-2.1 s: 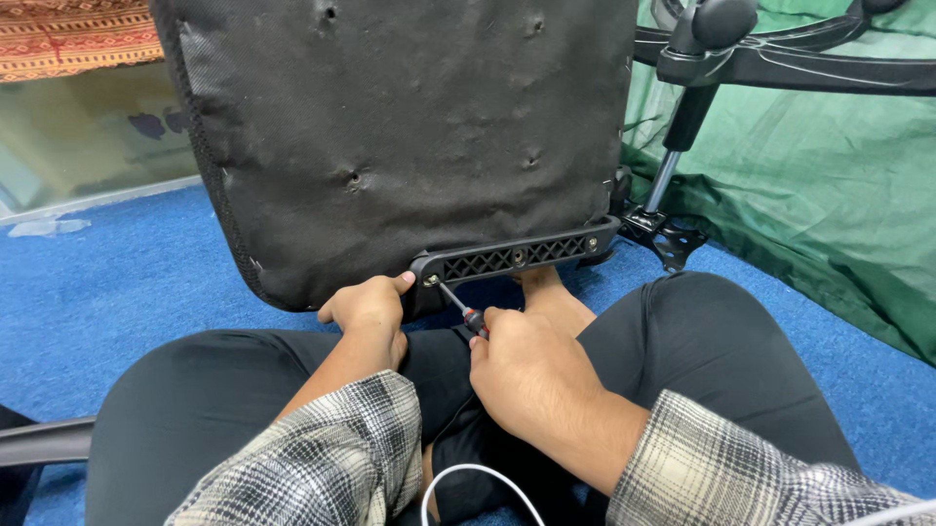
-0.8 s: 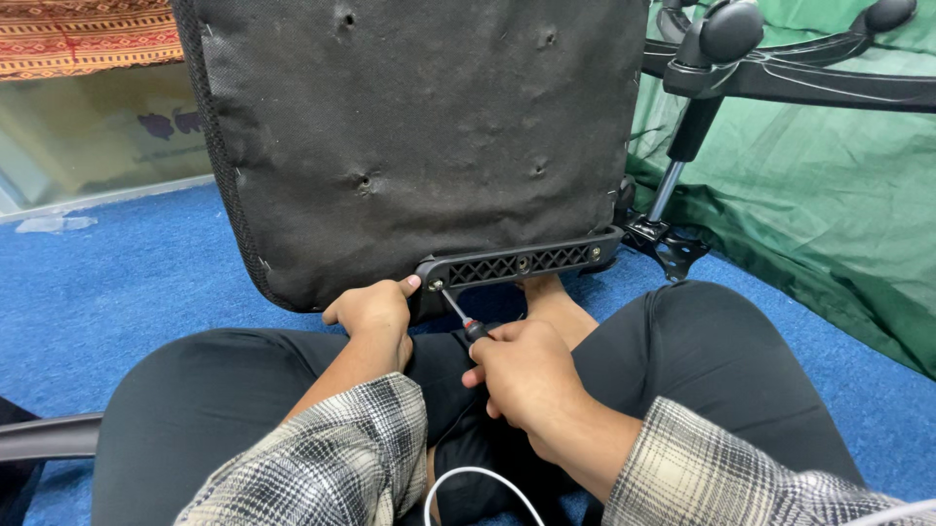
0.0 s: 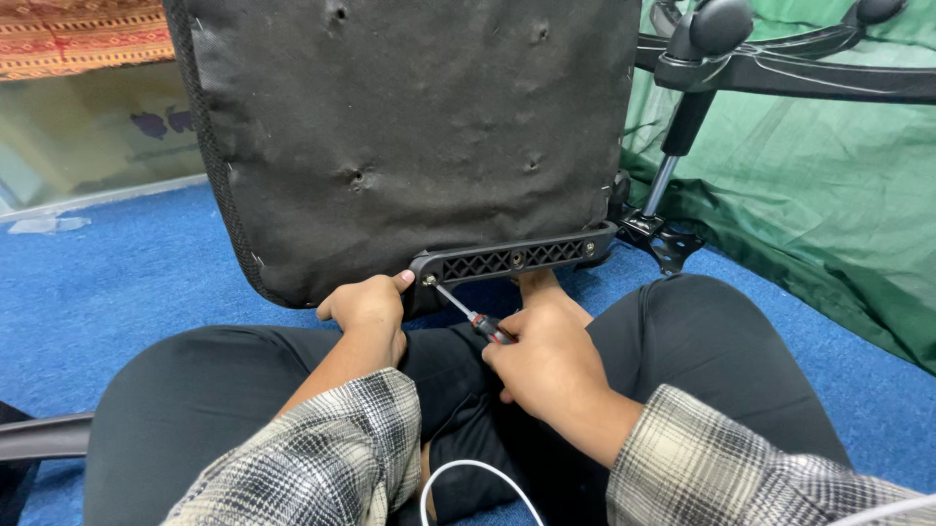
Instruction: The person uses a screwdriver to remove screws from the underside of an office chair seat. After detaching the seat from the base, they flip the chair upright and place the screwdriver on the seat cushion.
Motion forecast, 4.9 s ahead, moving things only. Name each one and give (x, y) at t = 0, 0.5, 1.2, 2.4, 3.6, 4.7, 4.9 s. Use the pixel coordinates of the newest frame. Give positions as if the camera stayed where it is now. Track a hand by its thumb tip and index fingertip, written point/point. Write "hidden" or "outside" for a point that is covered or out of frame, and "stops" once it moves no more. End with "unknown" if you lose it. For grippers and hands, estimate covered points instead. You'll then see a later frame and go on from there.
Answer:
red and black screwdriver: (483, 323) (479, 320) (487, 315) (488, 315) (491, 299) (485, 302) (474, 304)
right hand: (492, 349)/(495, 342) (479, 329)/(486, 336) (498, 335)/(515, 332) (498, 329)/(511, 342) (507, 314)/(530, 313) (505, 298)/(511, 321) (488, 315)/(512, 315)

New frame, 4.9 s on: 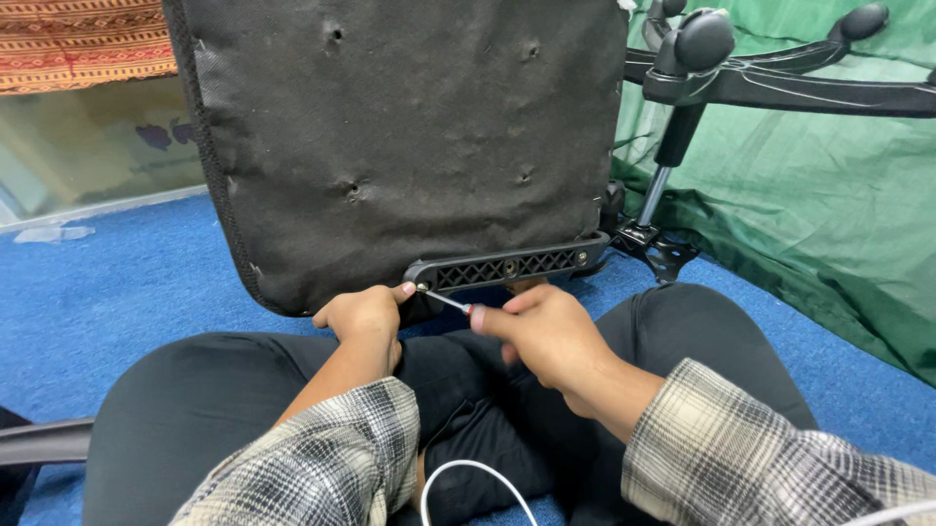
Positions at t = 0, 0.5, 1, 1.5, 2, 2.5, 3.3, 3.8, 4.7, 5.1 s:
red and black screwdriver: (474, 311) (473, 321) (476, 321) (479, 320) (488, 325) (489, 327) (485, 349) (479, 332) (477, 325) (480, 322)
black office chair seat: (408, 149) (408, 149) (418, 144) (416, 147) (419, 147) (420, 141) (431, 147) (423, 145) (435, 134) (438, 136)
left hand: (406, 290)/(317, 330) (407, 289)/(318, 330) (412, 291)/(317, 328) (412, 294)/(316, 330) (417, 291)/(304, 329) (425, 278)/(298, 312) (414, 284)/(302, 297) (412, 294)/(299, 298) (391, 256)/(381, 277) (410, 279)/(396, 285)
right hand: (487, 321)/(512, 321) (489, 316)/(489, 354) (494, 333)/(498, 341) (496, 324)/(498, 345) (509, 330)/(513, 350) (506, 328)/(512, 361) (495, 351)/(500, 377) (501, 352)/(492, 332) stops

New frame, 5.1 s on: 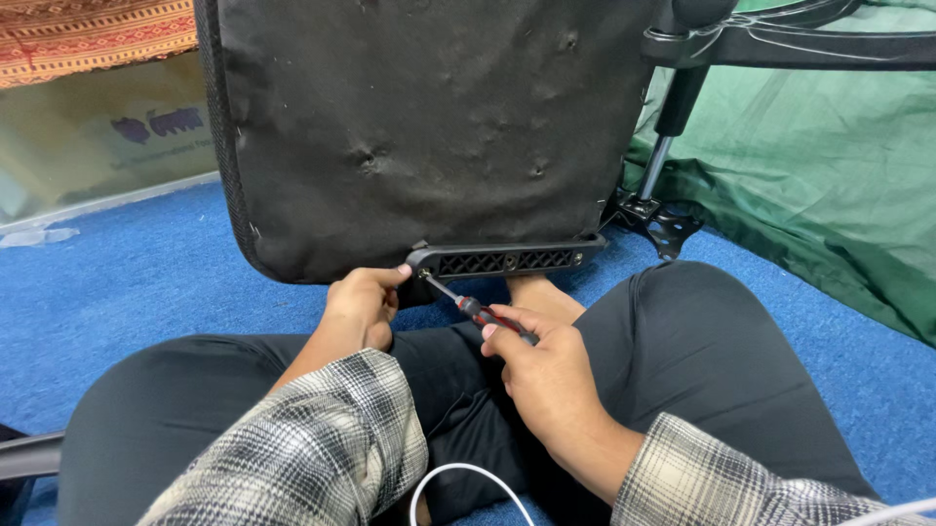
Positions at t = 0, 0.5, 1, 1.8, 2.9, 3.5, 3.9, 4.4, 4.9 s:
red and black screwdriver: (475, 310) (478, 322) (479, 324) (480, 321) (472, 325) (489, 309) (477, 318) (472, 325) (464, 331)
right hand: (494, 333)/(486, 312) (495, 349)/(489, 326) (499, 353)/(490, 329) (493, 351)/(491, 323) (480, 335)/(470, 359) (512, 305)/(513, 328) (483, 331)/(482, 338) (475, 347)/(485, 334) (475, 369)/(476, 335)

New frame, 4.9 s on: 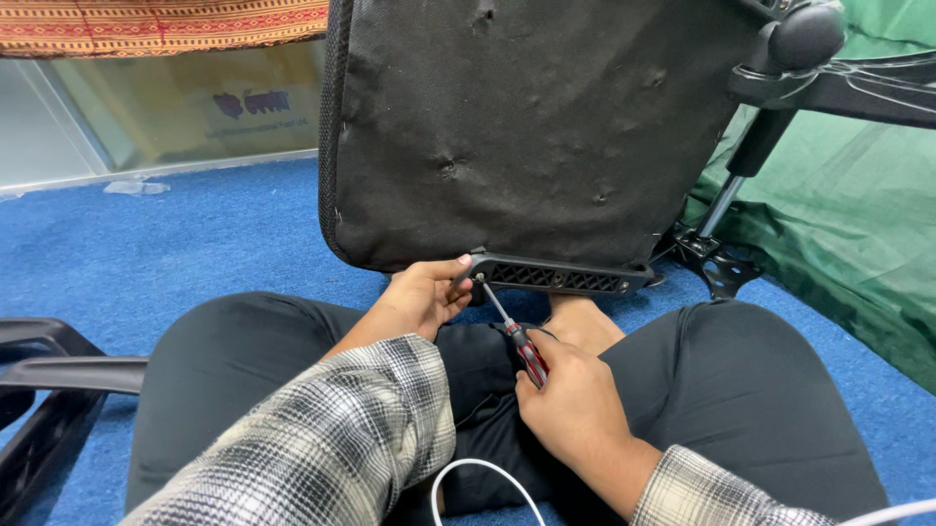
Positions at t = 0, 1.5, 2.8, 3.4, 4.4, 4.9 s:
red and black screwdriver: (516, 333) (522, 324) (524, 323) (522, 318) (494, 318) (504, 326)
left hand: (467, 259)/(467, 268) (462, 287)/(416, 284) (473, 279)/(422, 279) (481, 274)/(477, 277) (480, 276)/(435, 280) (481, 277)/(437, 269)
right hand: (523, 372)/(526, 339) (535, 322)/(515, 338) (536, 329)/(517, 331) (537, 351)/(524, 321) (509, 318)/(481, 331) (522, 334)/(488, 333)

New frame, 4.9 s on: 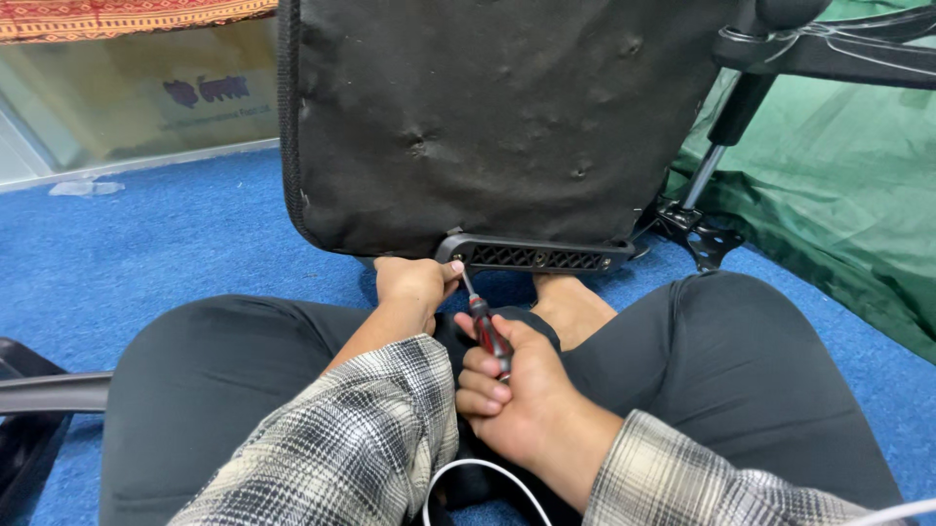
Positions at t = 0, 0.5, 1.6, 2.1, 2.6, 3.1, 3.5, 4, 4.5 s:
red and black screwdriver: (481, 314) (488, 313) (504, 311) (516, 298) (513, 299) (496, 307) (488, 296) (487, 303) (484, 306)
black office chair seat: (488, 108) (475, 108) (484, 110) (485, 111) (481, 110) (477, 107) (474, 106) (462, 105) (473, 108)
left hand: (456, 266)/(411, 260) (425, 253)/(412, 256) (442, 261)/(430, 268) (441, 259)/(427, 267) (438, 259)/(426, 265) (437, 261)/(426, 265) (435, 259)/(424, 264) (437, 265)/(431, 265) (430, 267)/(415, 277)
right hand: (499, 321)/(465, 322) (486, 334)/(493, 345) (525, 316)/(514, 323) (532, 317)/(544, 310) (528, 314)/(542, 307) (519, 292)/(500, 316) (494, 311)/(509, 322) (506, 299)/(471, 306) (496, 303)/(477, 321)

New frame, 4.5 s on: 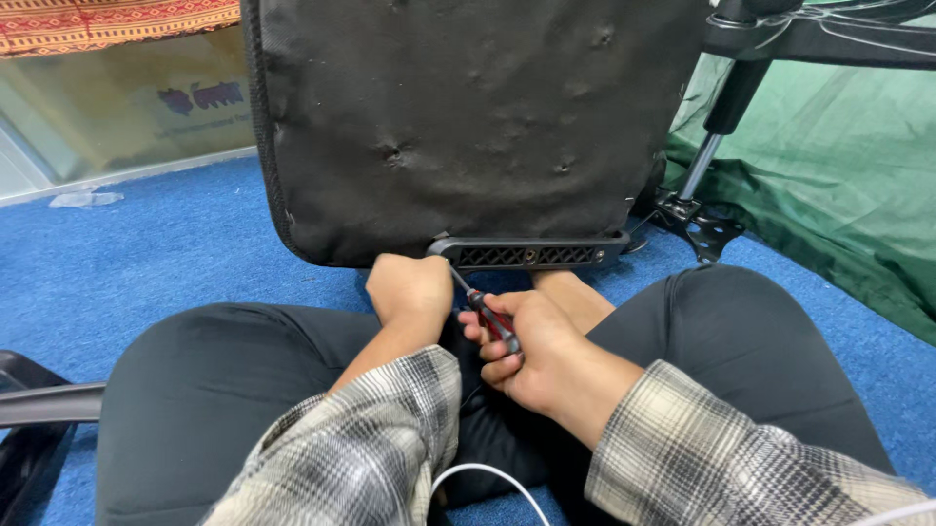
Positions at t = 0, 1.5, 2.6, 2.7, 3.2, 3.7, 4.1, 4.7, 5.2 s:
red and black screwdriver: (480, 304) (485, 298) (485, 299) (478, 298) (484, 312) (483, 289) (487, 309) (498, 309) (475, 309)
black office chair seat: (464, 105) (465, 109) (472, 103) (472, 103) (477, 109) (490, 109) stops
left hand: (426, 266)/(411, 276) (418, 230)/(395, 294) (430, 245)/(428, 268) (425, 246)/(419, 271) (430, 247)/(417, 278) (444, 273)/(440, 276) (450, 277)/(447, 285) (444, 280)/(441, 280) (440, 277)/(433, 280)
right hand: (491, 301)/(473, 319) (483, 291)/(495, 315) (484, 314)/(487, 325) (480, 295)/(468, 317) (486, 331)/(495, 348) (490, 284)/(479, 303) (489, 314)/(492, 316) (500, 325)/(507, 311) (485, 306)/(479, 321)

